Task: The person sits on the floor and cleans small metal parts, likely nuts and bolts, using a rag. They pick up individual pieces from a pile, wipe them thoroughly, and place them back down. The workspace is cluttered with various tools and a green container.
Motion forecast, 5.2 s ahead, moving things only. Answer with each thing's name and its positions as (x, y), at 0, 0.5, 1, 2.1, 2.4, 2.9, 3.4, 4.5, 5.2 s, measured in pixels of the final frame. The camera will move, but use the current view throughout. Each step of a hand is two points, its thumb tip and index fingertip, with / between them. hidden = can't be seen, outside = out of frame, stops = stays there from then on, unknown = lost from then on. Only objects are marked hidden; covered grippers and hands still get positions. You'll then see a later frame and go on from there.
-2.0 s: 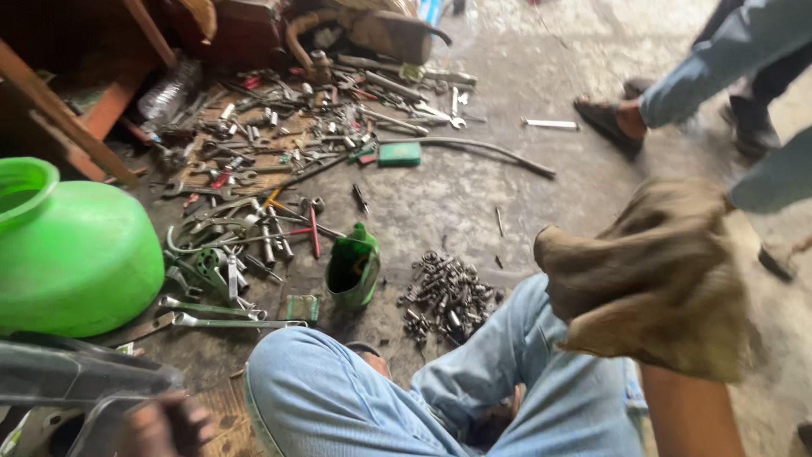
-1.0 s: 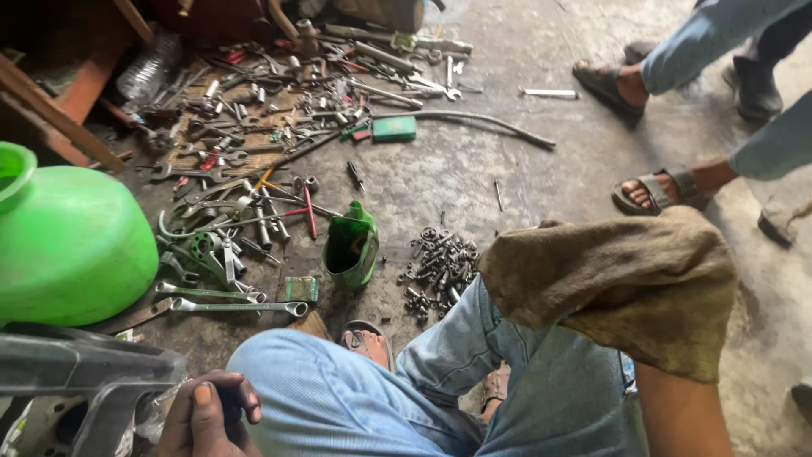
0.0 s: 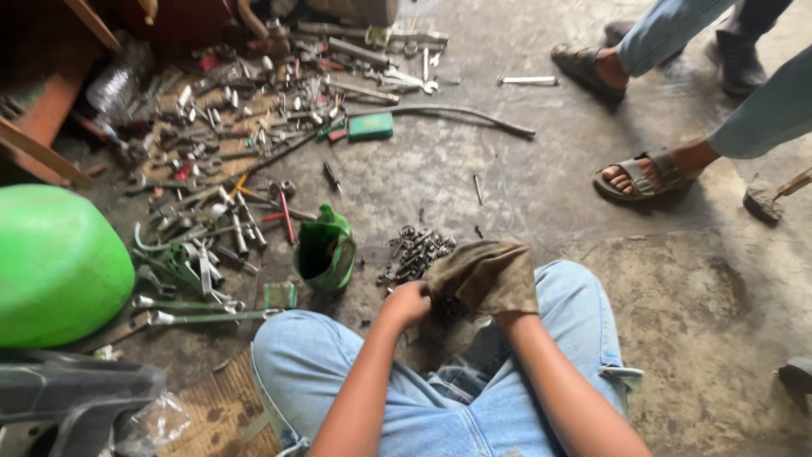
dirty brown rag: (486, 275) (486, 278) (453, 262) (444, 252) (453, 254) (454, 253) stops
shiny cylindrical metal part: hidden hidden (427, 250) (428, 240) (430, 237) (437, 229) (435, 226) (437, 228) hidden
left hand: (426, 298)/(425, 287) (432, 296)/(440, 291) (434, 256)/(426, 250) (432, 234)/(426, 246) (437, 232)/(431, 233) (428, 221)/(433, 224) (426, 223)/(431, 225) (436, 233)/(426, 223) (437, 245)/(437, 244)
right hand: (478, 268)/(487, 252) (481, 276)/(489, 261) (438, 262)/(431, 246) (423, 250)/(420, 236) (432, 249)/(430, 241) (447, 213)/(439, 219) (449, 223)/(433, 228) (448, 220)/(441, 224) (452, 225)/(442, 229)

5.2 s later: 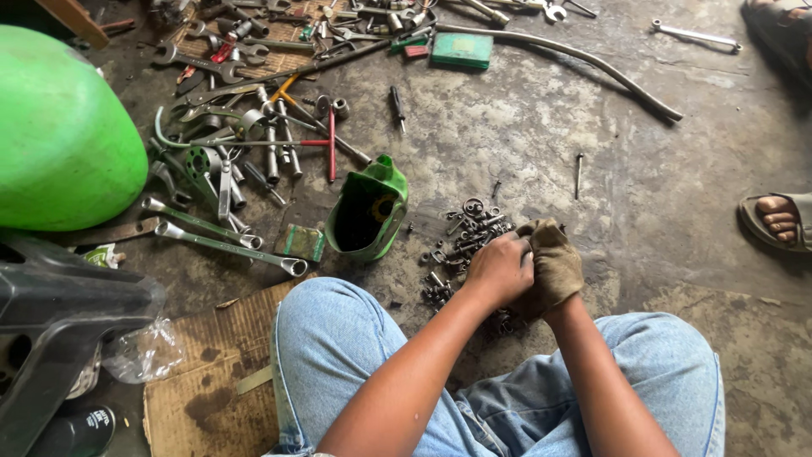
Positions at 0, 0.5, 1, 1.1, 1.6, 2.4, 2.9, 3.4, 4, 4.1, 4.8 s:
dirty brown rag: (552, 267) (545, 269) (548, 268) (548, 269) (544, 287) (535, 355) (535, 362) (522, 372) (521, 339) (525, 342) (520, 329)
shiny cylindrical metal part: hidden hidden hidden hidden hidden (507, 305) (503, 323) hidden hidden hidden (489, 301)
left hand: (528, 258)/(527, 253) (521, 245)/(517, 247) (525, 258)/(529, 249) (531, 259)/(531, 247) (523, 262)/(507, 250) (503, 282)/(491, 279) (506, 313)/(492, 313) (493, 321)/(491, 308) (496, 303)/(474, 290) (497, 302)/(480, 298) (496, 309)/(485, 293)
right hand: (552, 229)/(537, 231) (528, 244)/(521, 241) (536, 245)/(527, 245) (539, 248)/(529, 248) (524, 263)/(514, 256) (511, 327)/(505, 329) (508, 352)/(499, 333) (500, 336)/(497, 327) (509, 313)/(500, 310) (507, 311)/(500, 309) (499, 289)/(490, 303)

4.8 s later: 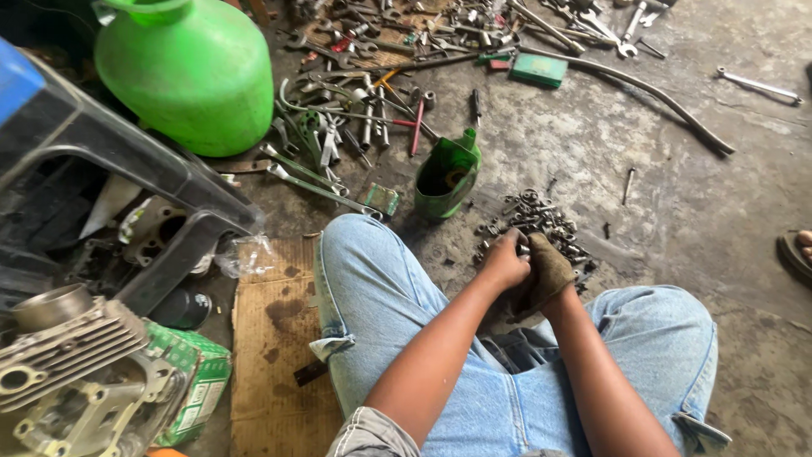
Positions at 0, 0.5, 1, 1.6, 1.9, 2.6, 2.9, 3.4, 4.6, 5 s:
shiny cylindrical metal part: (523, 249) (528, 246) (533, 244) (543, 249) (537, 240) (527, 246) (531, 248) (538, 248) hidden (559, 263)
left hand: (527, 255)/(520, 243) (525, 237)/(513, 247) (519, 226)/(529, 244) (541, 242)/(539, 244) (534, 233)/(539, 232) (528, 236)/(511, 243) (532, 231)/(506, 246) (541, 243)/(532, 246) (562, 269)/(541, 236) (544, 237)/(538, 247)
right hand: (532, 238)/(523, 249) (520, 272)/(526, 241) (536, 251)/(535, 242) (547, 247)/(539, 247) (534, 257)/(527, 256) (545, 250)/(539, 251) (551, 245)/(542, 242) (559, 247)/(548, 249) (563, 244)/(544, 246) (565, 235)/(550, 241)

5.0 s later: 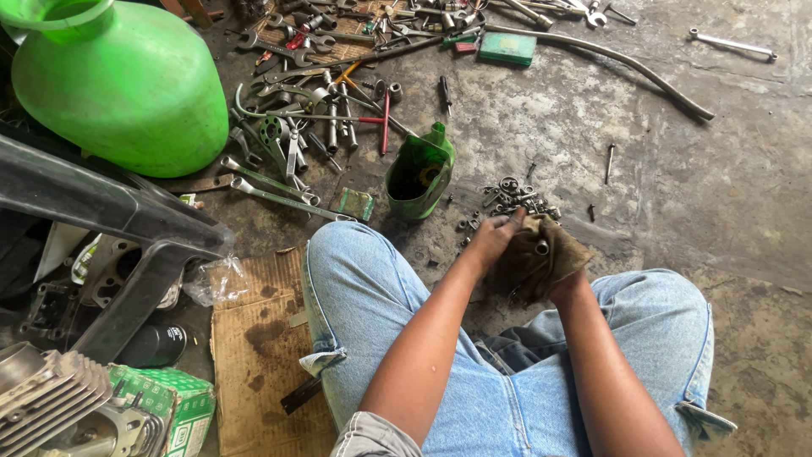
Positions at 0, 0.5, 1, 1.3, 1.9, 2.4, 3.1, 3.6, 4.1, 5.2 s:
dirty brown rag: (539, 258) (536, 249) (541, 249) (546, 246) (535, 246) (534, 247) (536, 250) (543, 247) (533, 255) (531, 238)
shiny cylindrical metal part: (542, 246) hidden hidden hidden hidden hidden hidden (521, 223) (427, 167) hidden
left hand: (525, 220)/(521, 231) (520, 229)/(512, 227) (519, 237)/(518, 235) (525, 238)/(515, 233) (518, 235)/(524, 231) (519, 237)/(530, 232) (511, 224)/(514, 225) (534, 224)/(531, 218) (432, 173)/(419, 163) (588, 278)/(607, 271)
right hand: (546, 217)/(531, 225) (530, 235)/(531, 225) (554, 224)/(542, 215) (556, 227)/(543, 223) (552, 225)/(533, 226) (547, 228)/(531, 228) (557, 228)/(541, 226) (554, 227)/(537, 226) (568, 219)/(555, 220) (546, 247)/(538, 240)

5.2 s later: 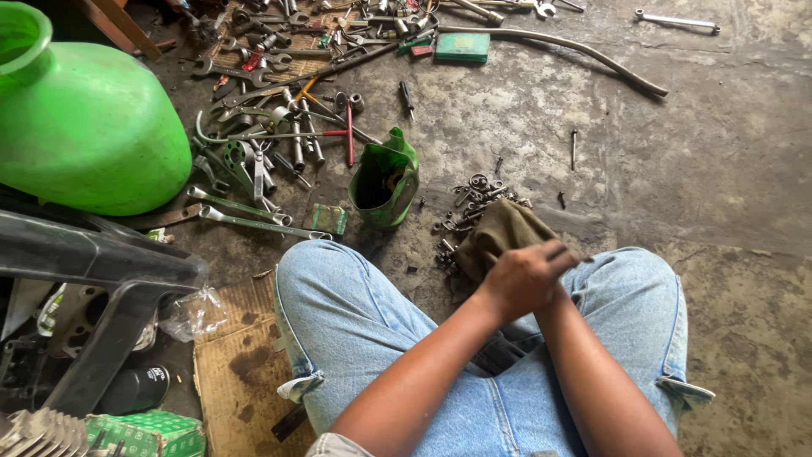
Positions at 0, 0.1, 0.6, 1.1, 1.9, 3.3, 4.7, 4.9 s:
dirty brown rag: (502, 234) (510, 238) (564, 234) (561, 233) (513, 254) (514, 248) (527, 248) (524, 250)
dark metal coil spring: hidden hidden hidden hidden (480, 233) hidden (488, 217) (491, 214)
left hand: (559, 267)/(576, 258) (570, 283)/(591, 273) (468, 233)/(464, 219) (488, 277)/(499, 270) (488, 234)/(480, 226) (486, 214)/(481, 228) (498, 216)/(492, 217) (487, 210)/(493, 220)
right hand: (519, 240)/(511, 234) (521, 244)/(512, 238) (538, 206)/(534, 198) (537, 214)/(532, 206) (492, 245)/(486, 228) (487, 218)/(483, 222) (501, 247)/(500, 221) (498, 249)/(500, 220)

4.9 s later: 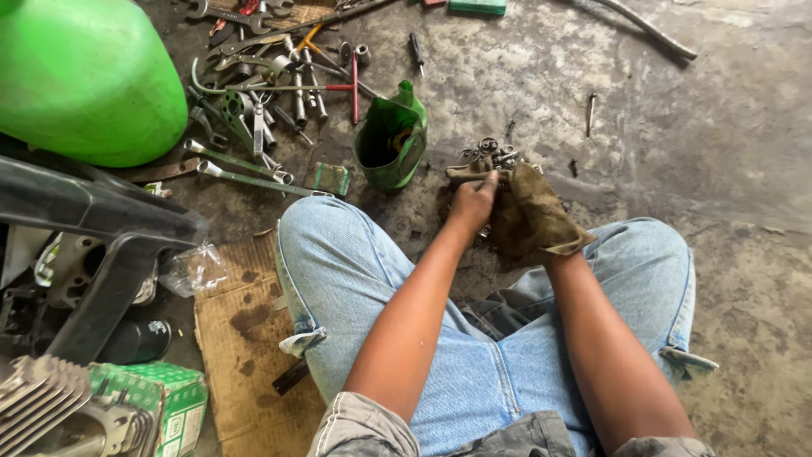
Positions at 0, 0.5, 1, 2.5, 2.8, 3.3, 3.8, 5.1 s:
dirty brown rag: (530, 216) (533, 211) (539, 211) (515, 208) (524, 209) (515, 208) (528, 211) (522, 209)
left hand: (494, 173)/(499, 185) (489, 174)/(498, 191) (495, 186)/(504, 199) (497, 186)/(487, 180) (502, 188)/(493, 186) (487, 180)/(484, 188) (507, 188)/(496, 188) (493, 182)/(486, 198)
right hand: (503, 213)/(507, 184) (496, 223)/(507, 185) (507, 195)/(504, 189) (506, 198)/(506, 180) (500, 206)/(500, 195) (516, 186)/(505, 179) (514, 187)/(506, 199) (530, 186)/(518, 181)

